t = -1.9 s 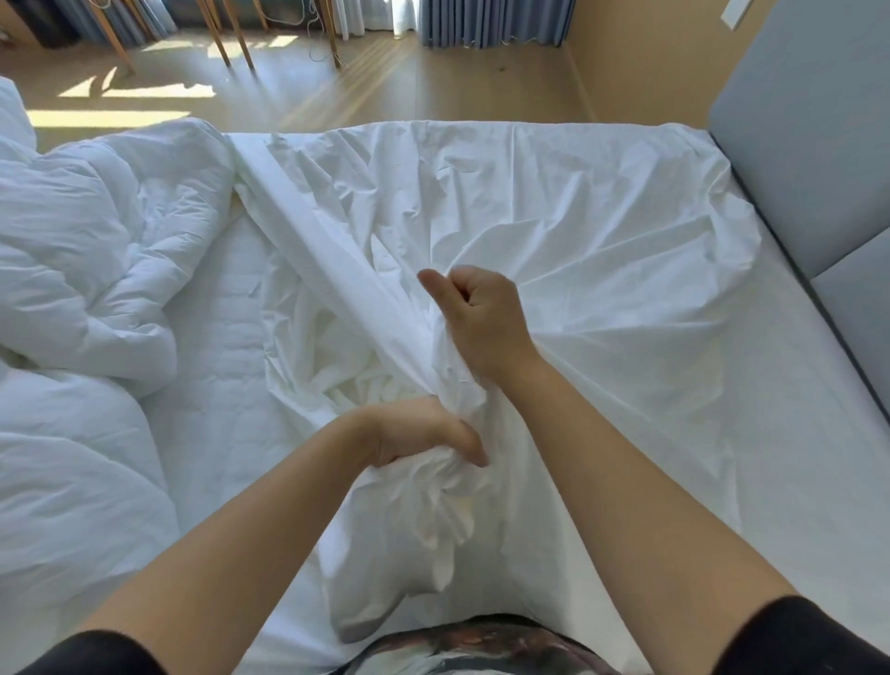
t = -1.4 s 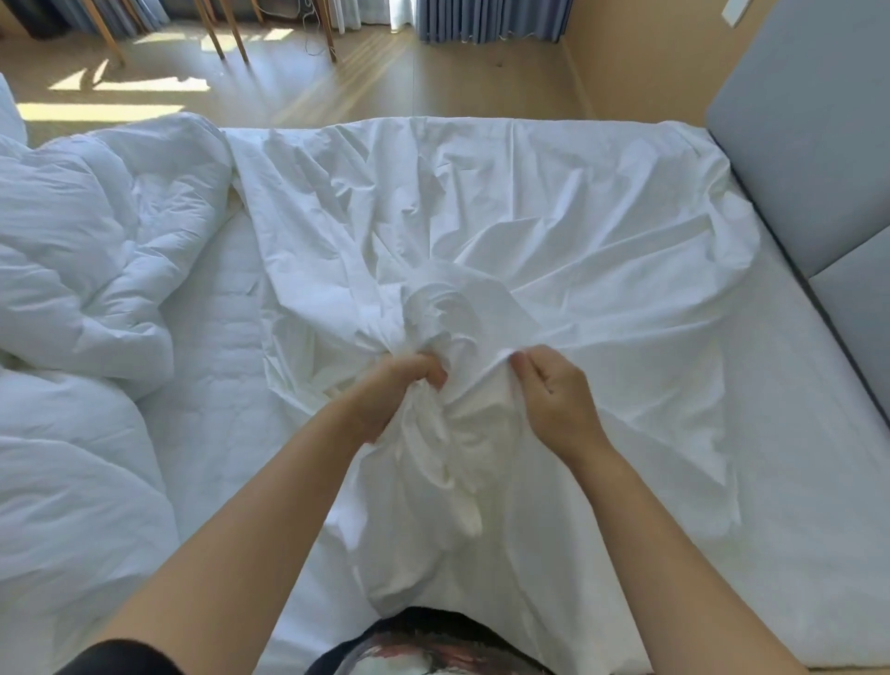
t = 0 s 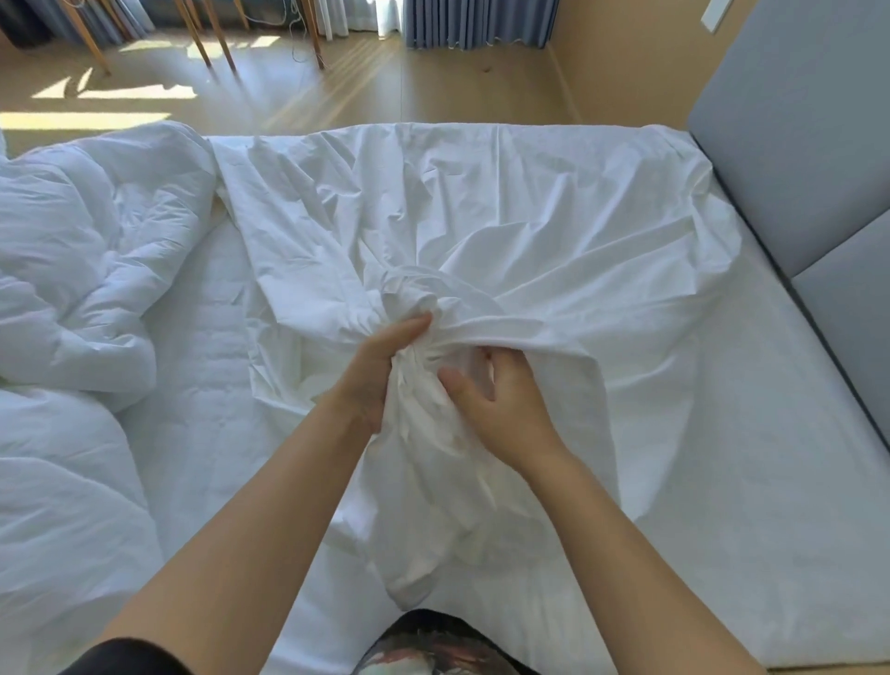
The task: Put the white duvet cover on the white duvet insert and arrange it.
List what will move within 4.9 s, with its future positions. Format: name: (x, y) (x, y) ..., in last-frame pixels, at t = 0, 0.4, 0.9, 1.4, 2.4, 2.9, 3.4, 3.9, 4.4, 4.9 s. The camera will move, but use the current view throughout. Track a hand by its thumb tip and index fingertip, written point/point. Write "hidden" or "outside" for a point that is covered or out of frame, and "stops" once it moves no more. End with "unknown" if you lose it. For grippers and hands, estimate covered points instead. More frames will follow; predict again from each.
white duvet cover: (466, 292) (467, 294) (491, 305) (494, 299) (503, 298) (507, 294) (508, 289) (518, 288) stops
left hand: (432, 317)/(465, 326) (509, 378)/(519, 398) (497, 404)/(518, 407) (534, 398)/(543, 376) (549, 417)/(542, 394) (567, 380)/(567, 386) (525, 359)/(530, 354) (540, 408)/(557, 394) (571, 333)/(562, 345) (548, 380)/(564, 374)
right hand: (438, 370)/(452, 338) (472, 396)/(475, 426) (532, 407)/(538, 385) (502, 329)/(507, 353) (571, 268)/(586, 299) (565, 306)/(567, 333) (544, 380)/(556, 377) (569, 345)/(586, 367) (564, 346)/(553, 353) (565, 358)/(580, 342)

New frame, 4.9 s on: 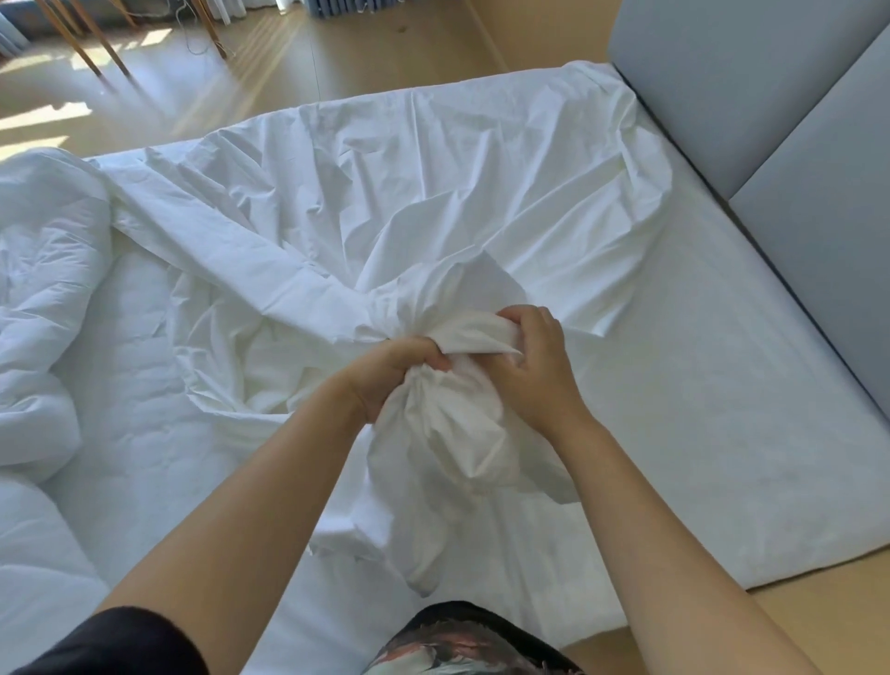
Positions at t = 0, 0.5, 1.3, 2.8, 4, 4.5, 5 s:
white duvet cover: (410, 278) (414, 279) (418, 277) (415, 277) (399, 310) (343, 338) (349, 340)
left hand: (446, 376)/(473, 361) (465, 384)/(487, 366) (484, 395)/(500, 380) (428, 417)/(435, 412) (449, 375)/(441, 417) (358, 431)/(368, 460) (389, 448)/(366, 467)
right hand: (468, 345)/(489, 322) (482, 321)/(465, 319) (492, 296)/(492, 309) (429, 296)/(436, 309) (368, 465)/(368, 436) (321, 517)/(301, 501) (340, 515)/(327, 506)

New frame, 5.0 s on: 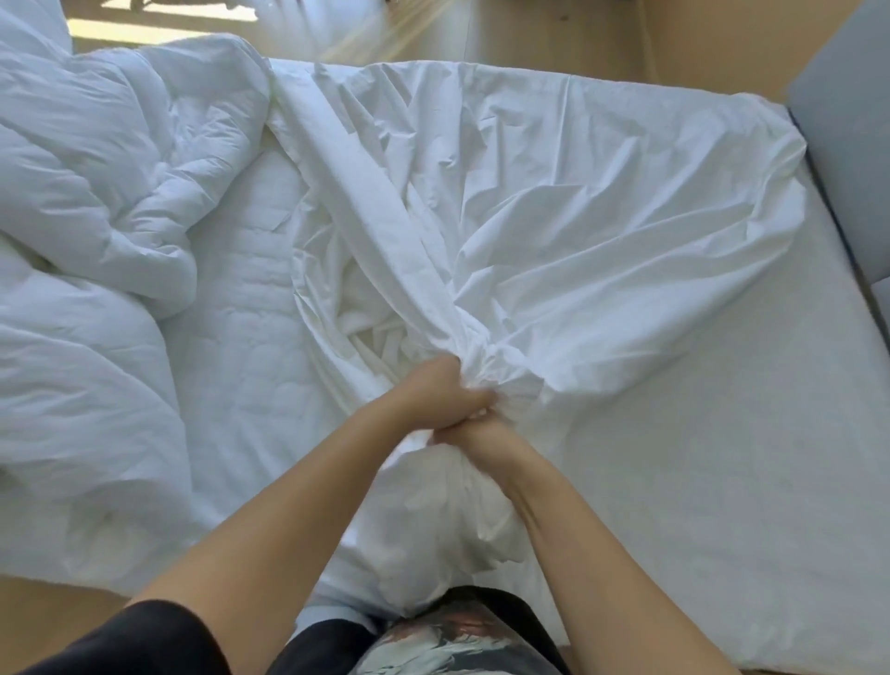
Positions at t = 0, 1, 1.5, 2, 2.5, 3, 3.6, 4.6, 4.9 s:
white duvet cover: (494, 278) (469, 290) (477, 302) (397, 297) (199, 281) (192, 274) (150, 266) outside outside
white quilted duvet insert: (97, 264) (97, 264) (97, 264) (97, 264) outside outside outside outside outside
left hand: (496, 388)/(469, 398) (381, 377)/(380, 379) (424, 393)/(447, 388) (267, 369)/(291, 395) (68, 412)/outside (135, 381)/(153, 378) (60, 396)/(25, 423) outside outside
right hand: (430, 431)/(424, 418) (425, 412)/(420, 406) (398, 456)/(391, 425) (276, 398)/(267, 387) (134, 395)/(124, 387) (140, 387)/(131, 375) (89, 357)/(86, 351) outside outside

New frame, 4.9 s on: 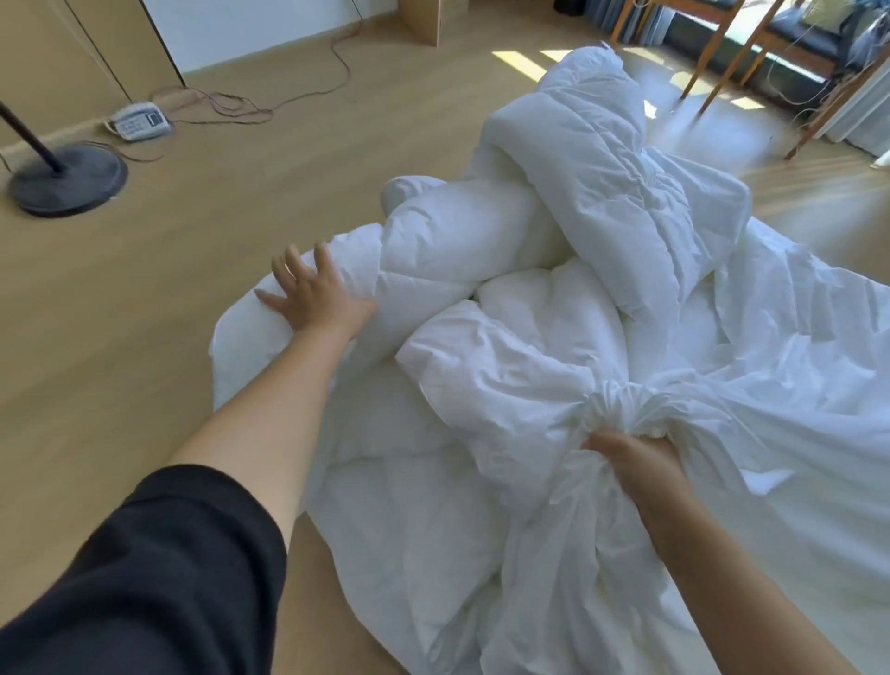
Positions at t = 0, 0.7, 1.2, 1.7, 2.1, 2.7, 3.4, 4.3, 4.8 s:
white duvet cover: (709, 431) outside outside outside outside outside (804, 674) outside (862, 674)
white quilted duvet insert: (480, 299) (706, 390) outside outside outside outside (615, 478) (673, 482) (641, 459)
left hand: (375, 303)/(315, 247) (852, 540)/outside outside outside outside outside (568, 564)/(519, 514) (612, 525)/(617, 494) (548, 495)/(580, 456)
right hand: (584, 442)/(582, 433) outside outside outside outside outside (653, 612)/(664, 639) (719, 606)/(744, 637) (725, 606)/(741, 634)

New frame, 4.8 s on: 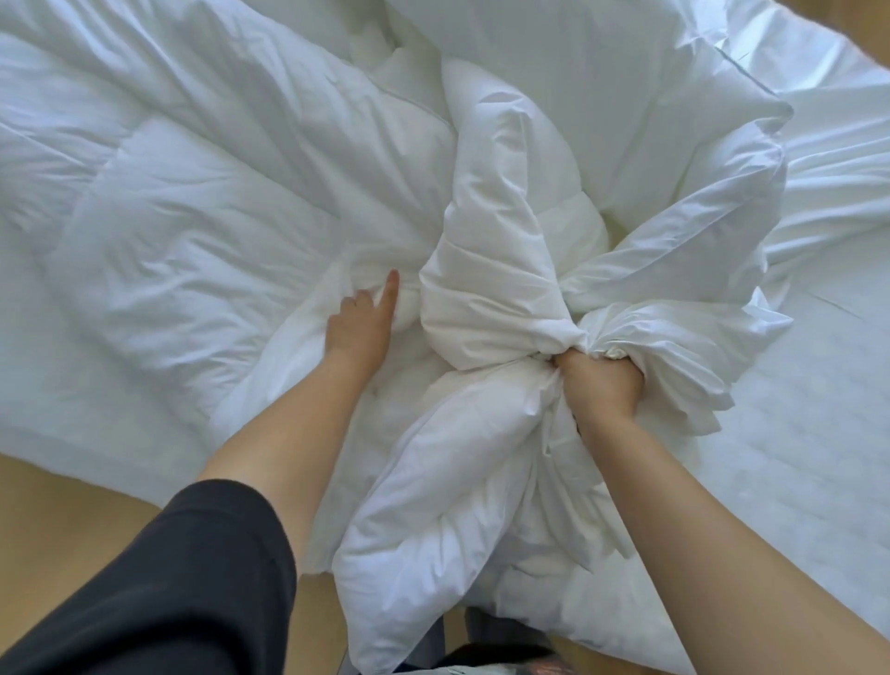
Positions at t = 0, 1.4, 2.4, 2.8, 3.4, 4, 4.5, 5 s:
white duvet cover: (681, 341) (647, 344) (661, 353) (728, 410) (729, 493) (813, 495) (851, 495) (855, 507)
white quilted duvet insert: (410, 223) (388, 219) (332, 258) (389, 268) (383, 360) (572, 388) (633, 352) (604, 336)
left hand: (374, 328)/(392, 267) (283, 348)/(306, 266) (518, 421)/(453, 320) (499, 392)/(483, 310) (487, 537)/(433, 518) (753, 475)/(693, 416) (762, 546)/(719, 520) (695, 547)/(700, 537)
right hand: (562, 345)/(578, 362) (516, 348)/(527, 366) (501, 377)/(521, 388) (607, 497)/(615, 466) (683, 625)/(650, 557) (774, 642)/(729, 571) (782, 597)/(787, 554) (789, 591)/(794, 559)

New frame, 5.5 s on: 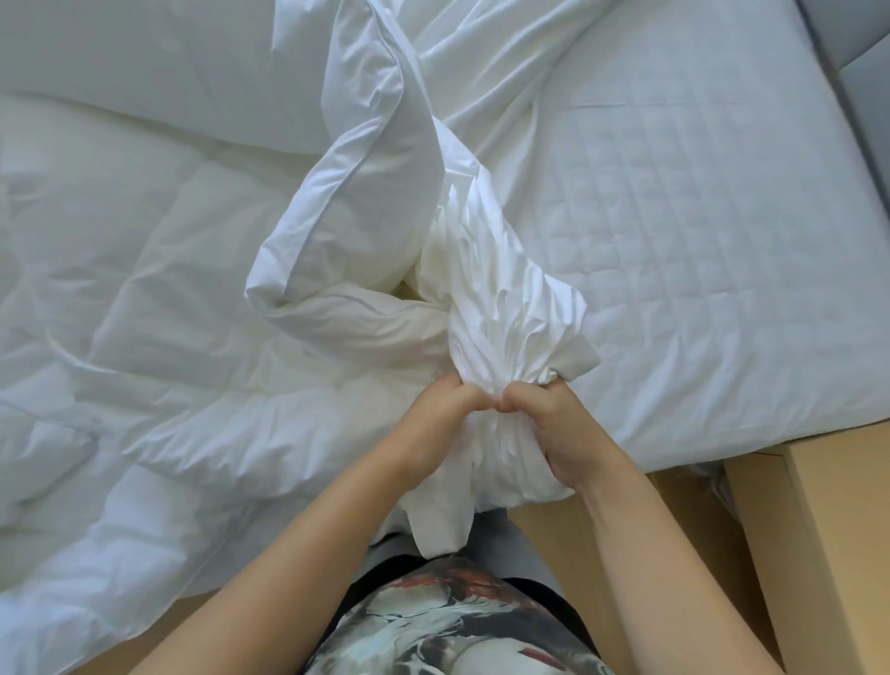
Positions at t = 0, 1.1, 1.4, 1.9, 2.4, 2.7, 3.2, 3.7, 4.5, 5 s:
white duvet cover: (508, 292) (457, 278) (456, 287) (447, 287) (447, 299) (436, 297) (442, 300) (445, 299) (434, 308) (428, 313)
white quilted duvet insert: (216, 278) (191, 284) (195, 289) (195, 290) (193, 294) stops
left hand: (510, 389)/(526, 375) (452, 332)/(450, 322) (449, 342)/(463, 335) (444, 336)/(441, 315) (438, 346)/(443, 327) (425, 353)/(434, 326) (432, 357)/(446, 341) (445, 362)/(450, 353) (415, 378)/(427, 356) (421, 400)/(431, 372)
right hand: (492, 402)/(461, 381) (458, 347)/(461, 335) (442, 355)/(444, 342) (472, 360)/(469, 346) (516, 270)/(507, 279) (459, 339)/(463, 346) (415, 383)/(418, 327) (437, 372)/(435, 361) (461, 371)/(452, 379) (426, 388)/(423, 392)

